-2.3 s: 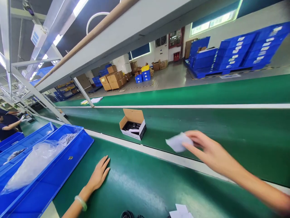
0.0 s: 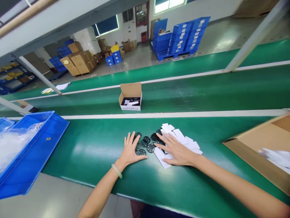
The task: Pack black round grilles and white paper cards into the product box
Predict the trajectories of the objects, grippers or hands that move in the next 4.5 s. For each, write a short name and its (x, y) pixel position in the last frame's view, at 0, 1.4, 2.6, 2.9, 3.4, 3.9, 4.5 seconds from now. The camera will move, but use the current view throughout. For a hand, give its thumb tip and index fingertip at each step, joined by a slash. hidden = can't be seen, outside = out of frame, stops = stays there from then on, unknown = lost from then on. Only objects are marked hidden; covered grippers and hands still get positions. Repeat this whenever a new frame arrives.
white paper card: hidden (169, 149) (155, 135) (157, 137) (136, 172) (132, 178) (132, 179)
black round grille: hidden hidden (139, 140) (136, 157) (132, 165) (129, 172) (129, 173)
pile of black round grilles: (147, 143) (144, 141) (142, 142) (142, 142) (142, 142) (138, 145) (137, 145)
pile of white paper cards: (177, 144) (200, 148) stops
left hand: (147, 159)/(140, 137) (156, 142)/(156, 135) (140, 142)/(136, 138) (139, 158)/(138, 154) (132, 164)/(134, 160) (128, 169)/(132, 165) (128, 169)/(132, 167)
right hand: (163, 158)/(154, 145) (175, 158)/(170, 155) (161, 140)/(157, 137) (161, 145)/(156, 141) (146, 131)/(148, 126) (136, 141)/(132, 141) (133, 142)/(130, 140)

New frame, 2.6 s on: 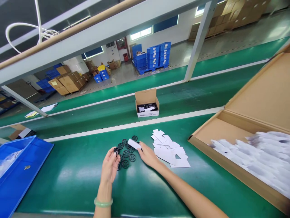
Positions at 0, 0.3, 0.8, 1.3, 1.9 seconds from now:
white paper card: (135, 144) (134, 146) (113, 183) (111, 191) (111, 192)
black round grille: (116, 151) (115, 169) (110, 177) (109, 185) (108, 186)
pile of black round grilles: (126, 153) (126, 153) (126, 153) (120, 156) (120, 156)
left hand: (116, 154)/(115, 150) (117, 169)/(117, 165) (109, 176)/(112, 172) (107, 182)/(112, 179) (106, 183)/(113, 180)
right hand: (140, 148)/(137, 146) (137, 152)/(134, 149) (127, 142)/(130, 136) (119, 154)/(115, 153) (117, 154)/(114, 153)

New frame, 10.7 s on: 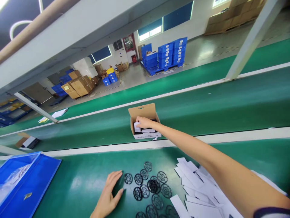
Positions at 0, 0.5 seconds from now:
small white pouch: (137, 127) (146, 128)
black round grille: (128, 179) (120, 176)
left hand: (122, 188)/(123, 174) (122, 180)/(123, 171)
right hand: (137, 125)/(137, 124) (153, 140)/(151, 141)

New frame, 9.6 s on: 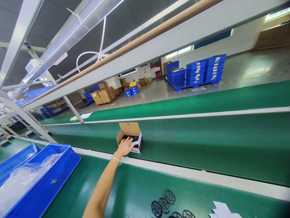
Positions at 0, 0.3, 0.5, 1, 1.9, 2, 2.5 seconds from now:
white paper card: (134, 143) (170, 150) stops
small white pouch: hidden (195, 174) (142, 140) (138, 141) (155, 148) stops
left hand: (134, 143)/(134, 139) (132, 154)/(132, 148) (122, 180)/(124, 169) (117, 186)/(119, 176) (117, 184)/(118, 177) (120, 190)/(121, 182) outside

